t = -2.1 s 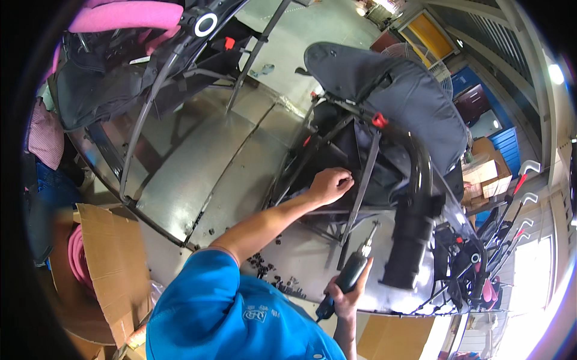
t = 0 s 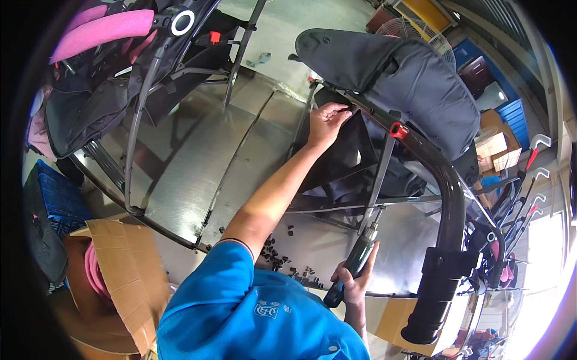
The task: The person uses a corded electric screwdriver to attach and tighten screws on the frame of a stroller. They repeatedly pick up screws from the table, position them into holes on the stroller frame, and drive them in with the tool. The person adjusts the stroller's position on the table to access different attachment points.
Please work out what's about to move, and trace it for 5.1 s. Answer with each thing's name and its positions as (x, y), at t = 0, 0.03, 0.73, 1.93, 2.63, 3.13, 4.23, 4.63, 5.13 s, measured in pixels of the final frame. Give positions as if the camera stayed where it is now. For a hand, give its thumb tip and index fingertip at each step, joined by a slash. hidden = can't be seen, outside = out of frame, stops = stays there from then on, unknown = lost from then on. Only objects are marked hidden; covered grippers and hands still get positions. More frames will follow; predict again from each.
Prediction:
dark green corded electric screwdriver: (355, 261) (355, 261) (342, 194) (335, 213) (339, 282) (338, 285) (354, 266) (345, 260) (342, 259)
small black screw: hidden hidden hidden hidden hidden (321, 237) hidden hidden (358, 203)
left hand: (350, 112)/(347, 107) (349, 112)/(347, 107) (354, 119)/(349, 107) (329, 161)/(325, 148) (281, 259)/(279, 257) (318, 231)/(320, 232) (344, 145)/(337, 145) (332, 129)/(332, 126) (338, 138)/(332, 131)
right hand: (338, 271)/(375, 247) (338, 271)/(375, 246) (331, 199)/(361, 171) (320, 210)/(351, 182) (330, 286)/(345, 261) (326, 301)/(341, 262) (339, 276)/(372, 249) (329, 268)/(363, 239) (327, 268)/(360, 237)

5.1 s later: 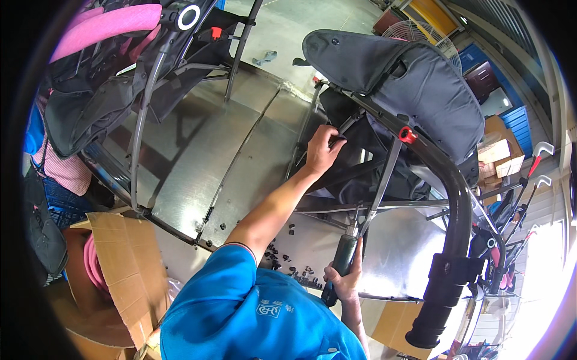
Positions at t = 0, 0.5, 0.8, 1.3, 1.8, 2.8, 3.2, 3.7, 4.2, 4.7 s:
dark green corded electric screwdriver: (342, 261) (340, 260) (331, 223) (321, 194) (330, 190) (520, 254) (481, 296) (404, 326) (428, 268) (432, 288)
black stroller with pink bar: (383, 135) (383, 135) (383, 135) (383, 135) (383, 135) (383, 135) (399, 155) (379, 159) (426, 154) (450, 215)
small black screw: (360, 205) (356, 206) (346, 163) (338, 141) hidden hidden hidden hidden hidden hidden
left hand: (342, 140)/(336, 132) (336, 136)/(334, 130) (340, 139)/(337, 129) (341, 139)/(335, 131) (344, 141)/(333, 137) (505, 256)/(512, 232) (369, 293)/(365, 247) (262, 286)/(258, 278) (357, 199)/(366, 191) (415, 245)/(411, 244)
right hand: (326, 269)/(361, 240) (326, 266)/(358, 238) (319, 232)/(350, 200) (312, 191)/(338, 175) (327, 177)/(336, 166) (528, 245)/(522, 241) (488, 294)/(484, 282) (407, 329)/(408, 310) (432, 264)/(433, 261) (434, 286)/(433, 285)

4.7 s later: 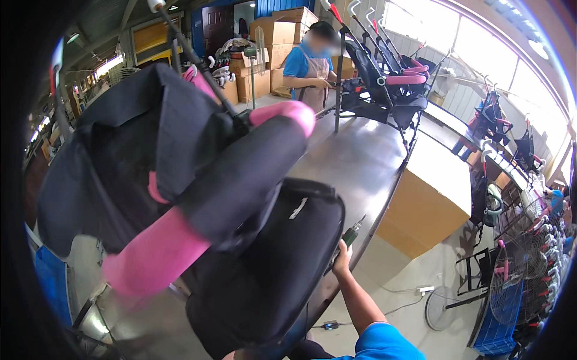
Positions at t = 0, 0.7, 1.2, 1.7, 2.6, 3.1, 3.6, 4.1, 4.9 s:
dark green corded electric screwdriver: (345, 241) (353, 309) (238, 350) outside (322, 356) (330, 340) outside outside outside
black stroller with pink bar: (198, 220) (348, 106) hidden hidden hidden hidden hidden hidden hidden
black stroller with pink bar: hidden hidden hidden hidden (108, 335) (266, 248) (248, 281) stops
left hand: (224, 294)/(233, 285) (330, 263)/(329, 257) unknown
right hand: (341, 240)/(342, 235) (353, 295)/(348, 287) (231, 345)/(228, 338) outside/(214, 353) outside/(336, 333) (315, 338)/(347, 314) outside/(254, 349) outside outside

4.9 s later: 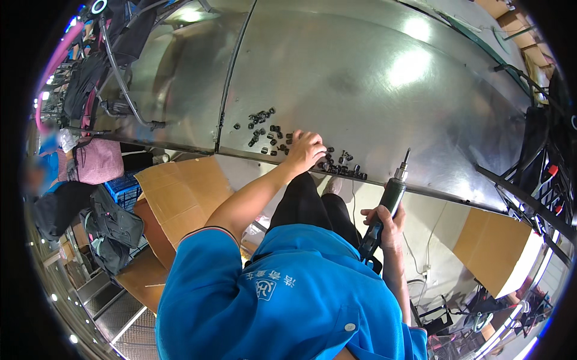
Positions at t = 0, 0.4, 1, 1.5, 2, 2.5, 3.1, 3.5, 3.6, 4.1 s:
dark green corded electric screwdriver: (385, 211) (345, 204) (284, 193) (150, 127) (157, 140) (223, 209) (379, 352) hidden hidden (368, 213)
black stroller with pink bar: (95, 58) (95, 58) (95, 58) (89, 52) (82, 60) (105, 45) outside outside outside (318, 3)
small black screw: hidden (313, 158) (242, 172) (128, 114) (136, 106) (229, 144) (495, 357) (497, 264) (490, 236) (431, 117)
left hand: (322, 153)/(324, 149) (312, 154)/(314, 151) (235, 171)/(243, 171) (151, 200)/(156, 197) (126, 162)/(128, 157) (125, 182)/(138, 181) (103, 227)/(110, 203) unknown
right hand: (380, 205)/(383, 194) (339, 228)/(348, 176) (281, 215)/(269, 167) (148, 139)/(147, 116) (145, 154)/(149, 127) (210, 218)/(223, 189) outside/(433, 321) unknown

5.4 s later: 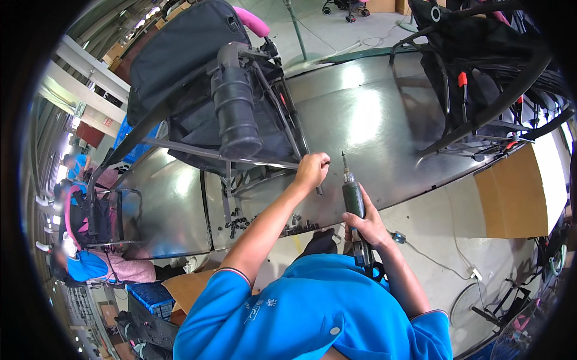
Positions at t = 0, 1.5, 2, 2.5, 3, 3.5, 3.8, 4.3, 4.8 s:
dark green corded electric screwdriver: (355, 211) (326, 163) (300, 71) (285, 69) (303, 86) (299, 117) (291, 119) (293, 114) (282, 118)
small black screw: (343, 153) hidden (311, 16) (290, 26) (311, 37) (285, 58) (271, 72) (276, 70) (262, 73)
left hand: (327, 163)/(328, 159) (267, 63)/(269, 58) (260, 75)/(266, 75) (269, 86)/(268, 86) (262, 76)/(260, 76) (269, 77)/(269, 78) (267, 77)/(265, 76) (266, 77)/(267, 77) (261, 75)/(264, 74)
right hand: (343, 218)/(358, 183) (310, 163)/(335, 138) (297, 66)/(296, 65) (279, 70)/(280, 69) (295, 86)/(302, 80) (292, 121)/(307, 91) (281, 119)/(298, 89) (279, 127)/(301, 91) (267, 130)/(287, 96)

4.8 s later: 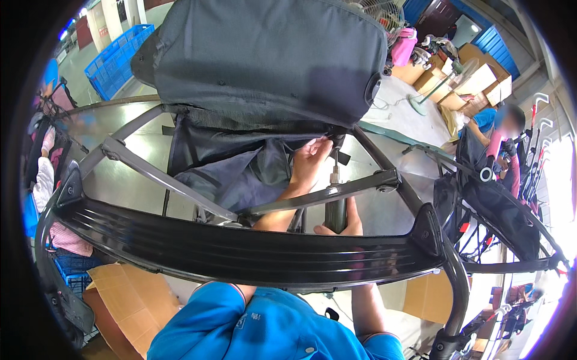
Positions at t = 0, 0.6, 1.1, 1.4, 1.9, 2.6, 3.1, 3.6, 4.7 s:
dark green corded electric screwdriver: (335, 218) (342, 209) (351, 228) (337, 222) (315, 283) (331, 301) (340, 289) (344, 274) (357, 262)
small black screw: (337, 148) (338, 136) hidden hidden hidden hidden hidden hidden hidden
small black screw: hidden hidden hidden hidden hidden (310, 248) (320, 231) (338, 215) (372, 204)
left hand: (329, 143)/(330, 141) (331, 137)/(329, 133) (336, 126)/(331, 128) (335, 156)/(335, 144) (250, 273)/(251, 271) (304, 244)/(308, 246) (316, 228)/(319, 229) (337, 208)/(340, 211) (319, 159)/(314, 162)
right hand: (318, 228)/(345, 189) (338, 206)/(346, 178) (343, 197)/(334, 194) (316, 209)/(343, 178) (303, 282)/(323, 253) (317, 312)/(335, 273) (328, 304)/(342, 261) (331, 283)/(354, 241) (347, 268)/(371, 235)

